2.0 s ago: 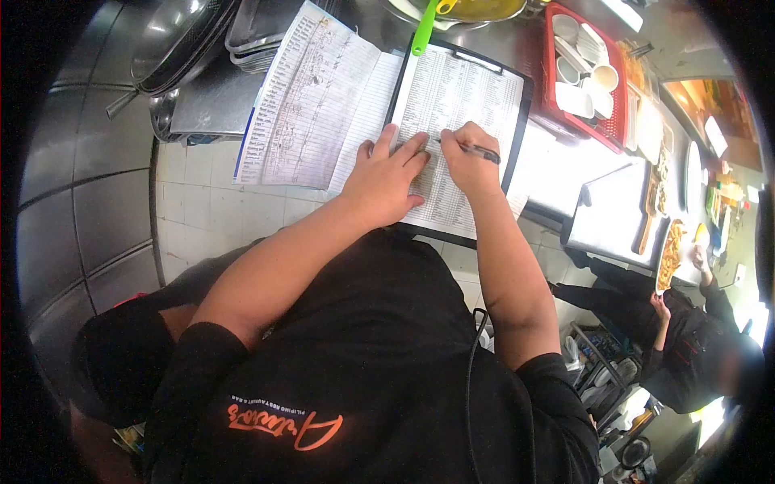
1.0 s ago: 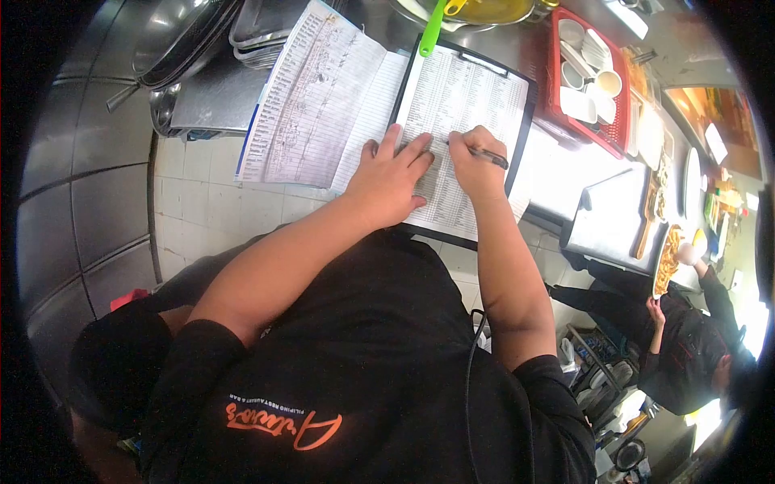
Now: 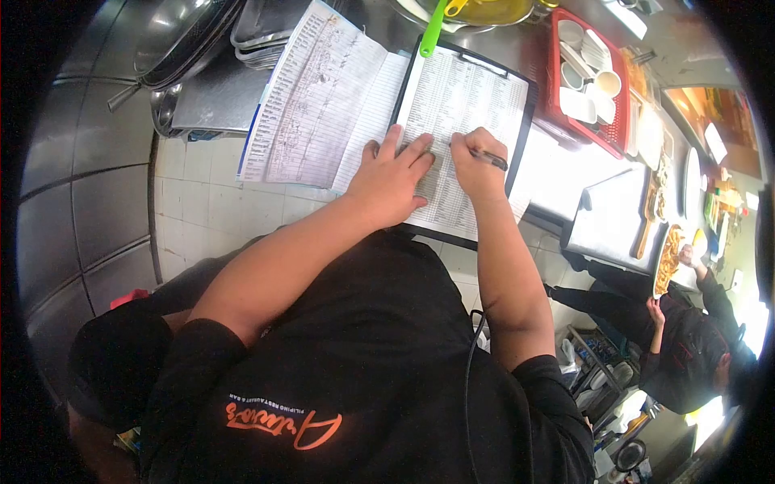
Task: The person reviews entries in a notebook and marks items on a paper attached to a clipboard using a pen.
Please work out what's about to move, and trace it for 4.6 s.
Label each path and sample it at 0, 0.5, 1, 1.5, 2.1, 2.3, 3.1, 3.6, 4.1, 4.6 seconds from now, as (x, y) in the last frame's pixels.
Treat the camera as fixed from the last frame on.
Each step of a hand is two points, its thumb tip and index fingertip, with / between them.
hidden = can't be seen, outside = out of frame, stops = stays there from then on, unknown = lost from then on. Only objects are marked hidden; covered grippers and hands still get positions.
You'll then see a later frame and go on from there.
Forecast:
left hand: (422, 199)/(428, 156) (420, 199)/(429, 157) (420, 199)/(429, 155) (411, 199)/(417, 164) (305, 128)/(269, 89) (293, 125)/(263, 92) (307, 178)/(280, 157) (310, 181)/(292, 160) stops
right hand: (455, 137)/(469, 151) (462, 139)/(471, 154) (460, 139)/(471, 154) (469, 136)/(473, 152) (435, 127)/(435, 128) (359, 122)/(368, 132) (358, 135)/(365, 142) (336, 156)/(353, 160) (403, 133)/(408, 141) (338, 152)/(355, 156)

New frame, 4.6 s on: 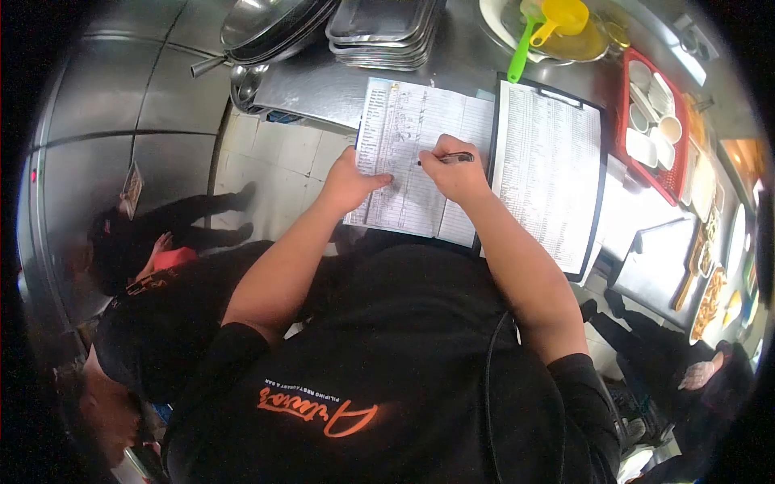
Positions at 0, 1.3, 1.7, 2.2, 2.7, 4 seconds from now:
left hand: (390, 178)/(374, 156) (389, 172)/(375, 151) (390, 162)/(374, 151) stops
right hand: (421, 157)/(436, 164) (541, 168)/(547, 161) (540, 172)/(544, 160) (574, 177)/(575, 173) (593, 217)/(608, 210) (553, 189)/(562, 178)

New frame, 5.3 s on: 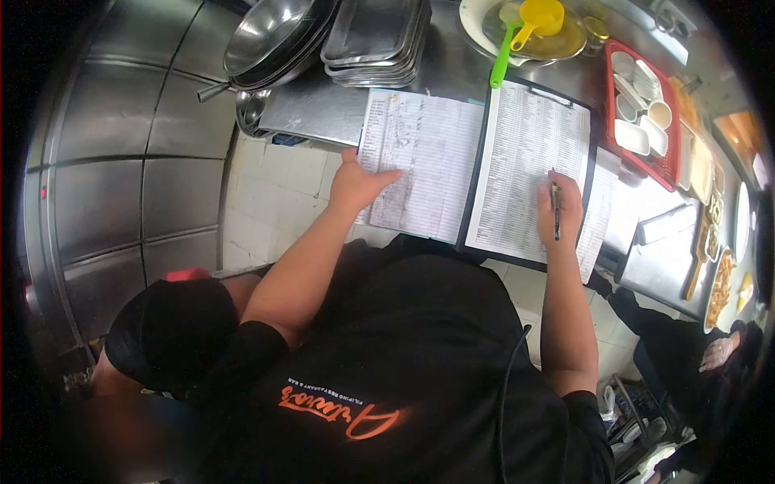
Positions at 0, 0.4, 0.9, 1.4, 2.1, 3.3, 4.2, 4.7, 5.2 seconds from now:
right hand: (542, 187)/(551, 176) (541, 187)/(550, 176) (568, 178)/(569, 176) (560, 162)/(563, 168) (543, 168)/(550, 183) (514, 168)/(523, 181) (513, 170)/(522, 182) (499, 153)/(502, 161) (411, 162)/(427, 167)

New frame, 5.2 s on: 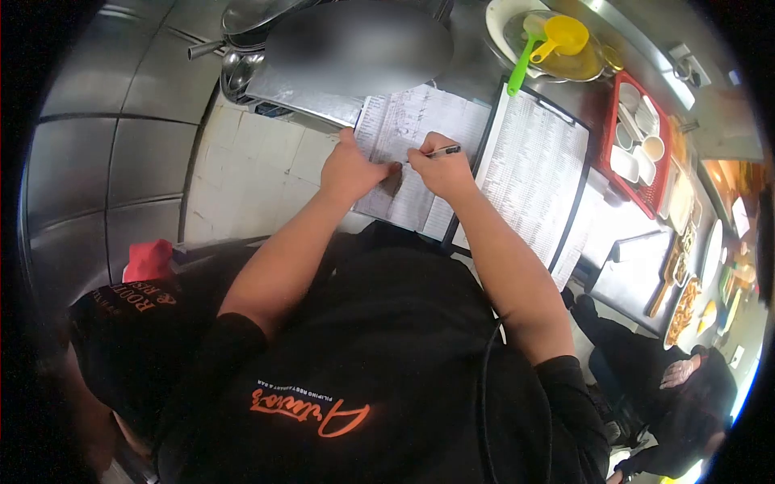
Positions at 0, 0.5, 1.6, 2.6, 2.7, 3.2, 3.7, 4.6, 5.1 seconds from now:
left hand: (394, 168)/(352, 140) (393, 168)/(351, 140) (384, 168)/(348, 136) (370, 173)/(349, 152) (369, 174)/(348, 152) (374, 181)/(346, 144) stops
right hand: (409, 153)/(424, 161) (407, 160)/(418, 162) (548, 176)/(552, 172) stops

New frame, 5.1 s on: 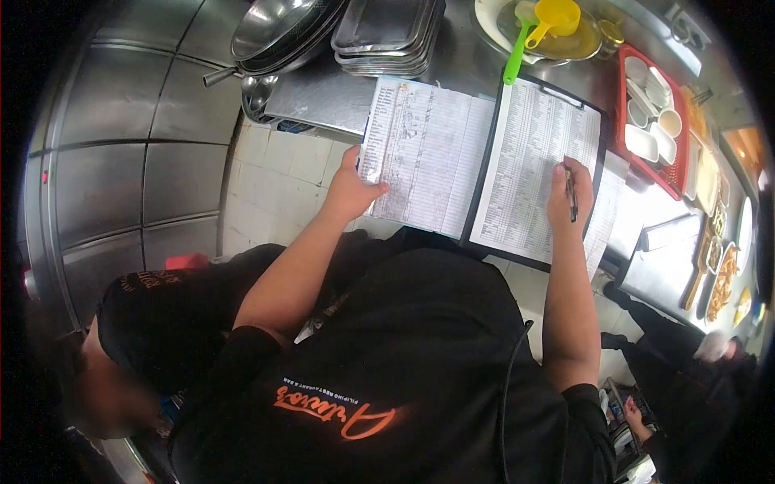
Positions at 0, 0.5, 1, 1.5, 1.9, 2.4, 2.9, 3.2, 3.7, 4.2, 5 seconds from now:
right hand: (558, 165)/(566, 161) (558, 165)/(565, 161) (557, 166)/(564, 161) (582, 171)/(573, 176) (561, 181)/(565, 190) (541, 200)/(547, 214) (532, 206)/(537, 203) (551, 205)/(554, 210) (544, 185)/(550, 201) (568, 204)/(569, 219) (538, 223)/(543, 236)

